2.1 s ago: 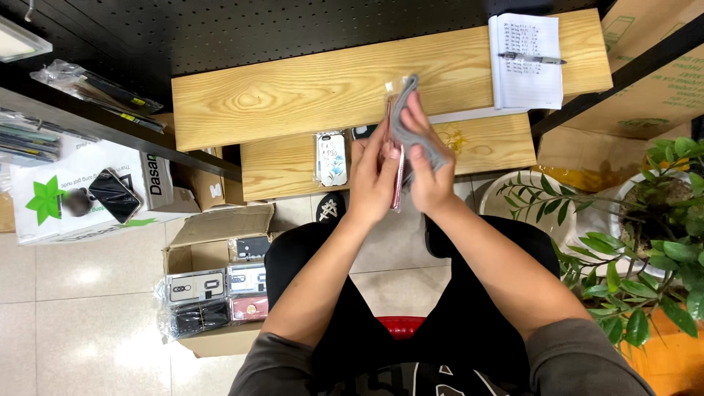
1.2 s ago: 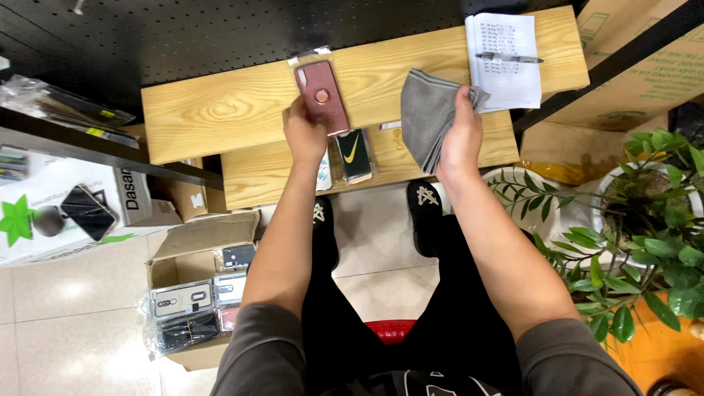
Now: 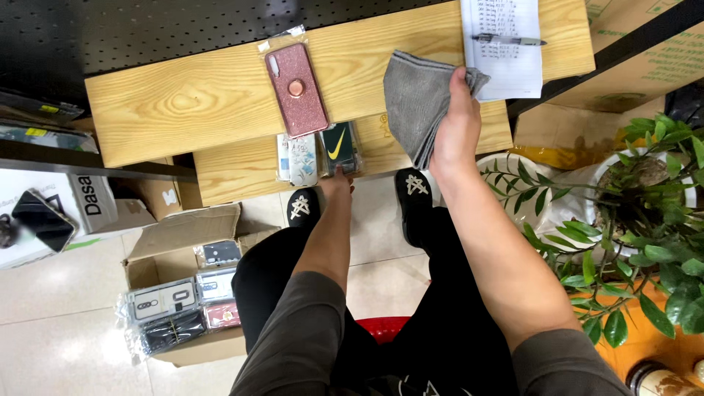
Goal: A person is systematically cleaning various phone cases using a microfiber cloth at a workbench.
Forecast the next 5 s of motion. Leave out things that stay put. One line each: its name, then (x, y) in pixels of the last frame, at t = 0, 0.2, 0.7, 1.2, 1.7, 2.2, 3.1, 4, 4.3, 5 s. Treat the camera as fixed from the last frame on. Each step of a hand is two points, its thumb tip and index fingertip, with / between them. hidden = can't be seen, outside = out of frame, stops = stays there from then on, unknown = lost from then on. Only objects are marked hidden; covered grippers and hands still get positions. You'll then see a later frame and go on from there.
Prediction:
gray microfiber cloth: (420, 106) (419, 107) (428, 123) (414, 157) (429, 119) (420, 129) (399, 113) (369, 149) (398, 103) (325, 173)
dark green phone case with yellow swoosh: (339, 147) (343, 156) (417, 262) (391, 258) (392, 91) (367, 113) (183, 251) (219, 252) (230, 307) (217, 292)
white floral phone case: (301, 158) (301, 158) (301, 158) (301, 158) (296, 148) (290, 149) hidden hidden (255, 209) (255, 209)
left hand: (338, 164)/(331, 173) (341, 169)/(337, 174) (370, 182)/(356, 177) (358, 161)/(359, 157) (329, 173)/(297, 162) (322, 161)/(293, 153) (286, 124)/(287, 111) (287, 130)/(283, 110) (328, 145)/(315, 109) (277, 154)/(310, 132)
right hand: (460, 74)/(448, 70) (462, 73)/(450, 68) (456, 79)/(448, 87) (379, 111)/(390, 120) (421, 88)/(417, 107) (406, 93)/(402, 110) (435, 84)/(410, 83) (377, 130)/(366, 122) (378, 117)/(380, 131) (313, 210)/(286, 179)

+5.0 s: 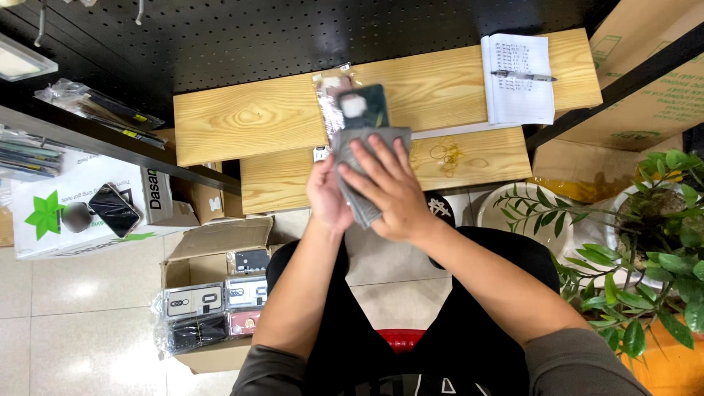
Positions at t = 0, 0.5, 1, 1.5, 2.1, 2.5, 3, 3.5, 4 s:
gray microfiber cloth: (368, 167) (400, 172) (382, 143) (353, 183) (414, 137) (444, 128) (364, 180) (398, 134) (421, 144)
dark green phone case with yellow swoosh: (365, 123) (326, 125) (379, 104) (322, 122) (387, 153) (396, 161) (349, 132) (400, 195) (343, 129)
left hand: (327, 155)/(355, 140) (329, 144)/(316, 113) (363, 183)/(375, 136) (311, 135)/(306, 117) (378, 163)/(372, 133) (386, 170)/(382, 140) (321, 145)/(335, 127) (410, 189)/(398, 140) (343, 145)/(334, 126)
right hand: (355, 199)/(337, 169) (407, 152)/(410, 143) (370, 180)/(355, 145) (370, 206)/(341, 185) (411, 154)/(412, 119) (460, 121)/(459, 119) (352, 209)/(333, 181) (390, 151)/(392, 115) (441, 124)/(430, 129)

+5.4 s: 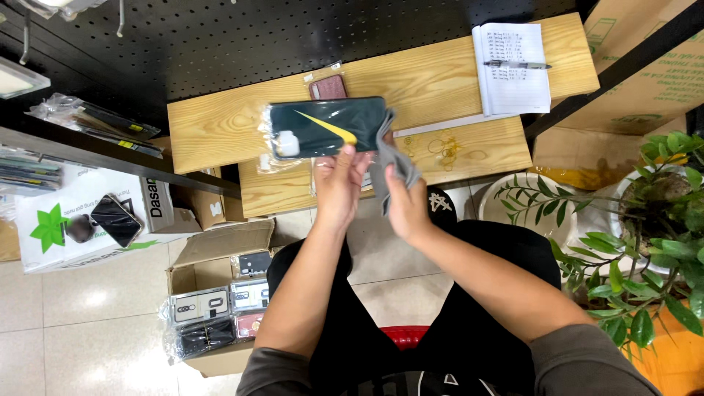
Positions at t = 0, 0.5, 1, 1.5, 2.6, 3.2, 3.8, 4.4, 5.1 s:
gray microfiber cloth: (391, 163) (392, 154) (370, 166) (402, 129) (365, 173) (403, 142) (367, 162) (400, 147) (378, 162)
dark green phone case with yellow swoosh: (327, 128) (340, 141) (362, 129) (397, 187) (363, 186) (360, 170) (367, 198) (371, 176) (369, 205)
left hand: (351, 148)/(352, 149) (320, 136)/(325, 138) (326, 145)/(366, 132) (395, 177)/(404, 147) (360, 173)/(380, 171) (350, 145)/(367, 142) (360, 161)/(376, 144) (361, 151)/(365, 125) (365, 165)/(392, 152)
right hand: (388, 161)/(375, 154) (394, 160)/(386, 146) (350, 197)/(333, 166) (418, 128)/(413, 108) (376, 233)/(348, 181) (414, 152)/(398, 153) (369, 186)/(358, 160) (413, 154)/(393, 128) (385, 205)/(366, 161)

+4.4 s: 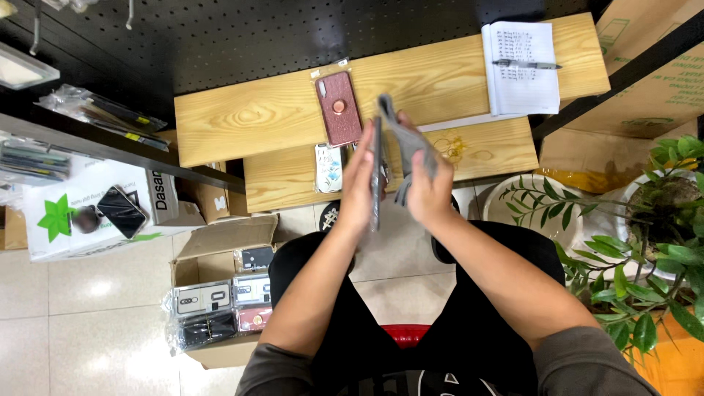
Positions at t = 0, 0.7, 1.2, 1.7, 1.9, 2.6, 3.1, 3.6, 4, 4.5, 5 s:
gray microfiber cloth: (406, 145) (383, 160) (425, 140) (397, 152) (395, 162) (421, 134) (380, 153) (380, 164) (401, 144) (380, 166) (388, 146)
dark green phone case with yellow swoosh: (376, 174) (374, 203) (389, 182) (378, 177) (379, 177) (383, 179) (378, 208) (380, 226) (383, 199) (387, 233) (382, 207)
left hand: (366, 149)/(371, 123) (370, 163)/(398, 151) (397, 180)/(392, 136) (384, 180)/(392, 179) (385, 180)/(393, 172) (382, 174)/(382, 140) (375, 186)/(384, 166) (377, 191)/(387, 173) (377, 187)/(379, 142) (382, 189)/(384, 153) (362, 181)/(375, 149)
right hand: (419, 153)/(399, 126) (390, 203)/(372, 159) (445, 141)/(420, 149) (380, 174)/(373, 147) (376, 201)/(362, 159) (440, 128)/(428, 129) (368, 190)/(355, 159) (361, 200)/(345, 169) (410, 148)/(398, 146) (358, 209)/(343, 169) (395, 168)/(380, 140)

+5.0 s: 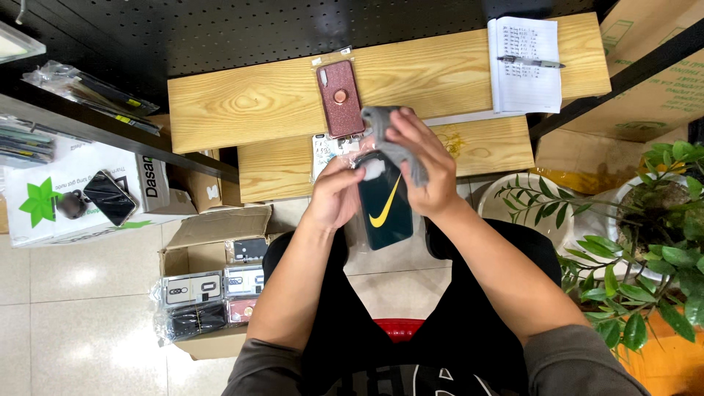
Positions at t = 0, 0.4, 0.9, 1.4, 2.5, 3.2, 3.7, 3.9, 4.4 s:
gray microfiber cloth: (394, 137) (417, 122) (349, 176) (355, 191) (371, 166) (432, 115) (364, 172) (367, 164) (408, 126)
dark green phone case with yellow swoosh: (384, 200) (376, 182) (338, 135) (296, 140) (348, 118) (406, 177) (348, 122) (359, 117) (407, 194)
left hand: (365, 174)/(378, 140) (351, 139)/(376, 122) (298, 115)/(332, 97) (236, 116)/(246, 90) (317, 143)/(365, 126) (395, 165)/(402, 154) (322, 128)/(342, 108) (314, 142)/(356, 120) (412, 175)/(405, 136)
right hand: (400, 161)/(385, 131) (409, 146)/(395, 109) (347, 212)/(321, 186) (366, 199)/(348, 196) (350, 207)/(333, 177) (441, 115)/(430, 89) (353, 218)/(343, 182) (343, 208)/(335, 171) (413, 138)/(406, 102)

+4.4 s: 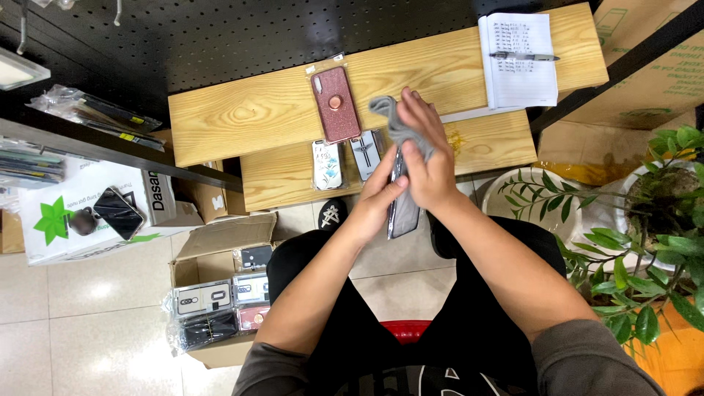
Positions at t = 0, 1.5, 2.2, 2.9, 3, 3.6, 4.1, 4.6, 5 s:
gray microfiber cloth: (399, 129) (426, 116) (362, 164) (424, 118) (419, 125) (418, 144) (425, 116) (383, 173) (380, 160)
dark green phone case with yellow swoosh: (404, 196) (388, 169) (309, 133) (384, 166) (358, 150) (352, 132) (359, 135) (312, 118) (326, 129)
left hand: (407, 177)/(399, 139) (376, 164)/(360, 134) (300, 132)/(302, 115) (371, 161)/(377, 147) (346, 147)/(355, 135) (368, 143)/(371, 154) (372, 155)/(376, 159) (328, 134)/(330, 136) (314, 125)/(336, 127)
right hand: (405, 140)/(396, 106) (438, 118)/(422, 101) (360, 191)/(353, 162) (448, 115)/(432, 119) (452, 114)/(434, 123) (419, 141)/(400, 134) (423, 142)/(420, 107) (385, 164)/(375, 174) (365, 216)/(349, 177)

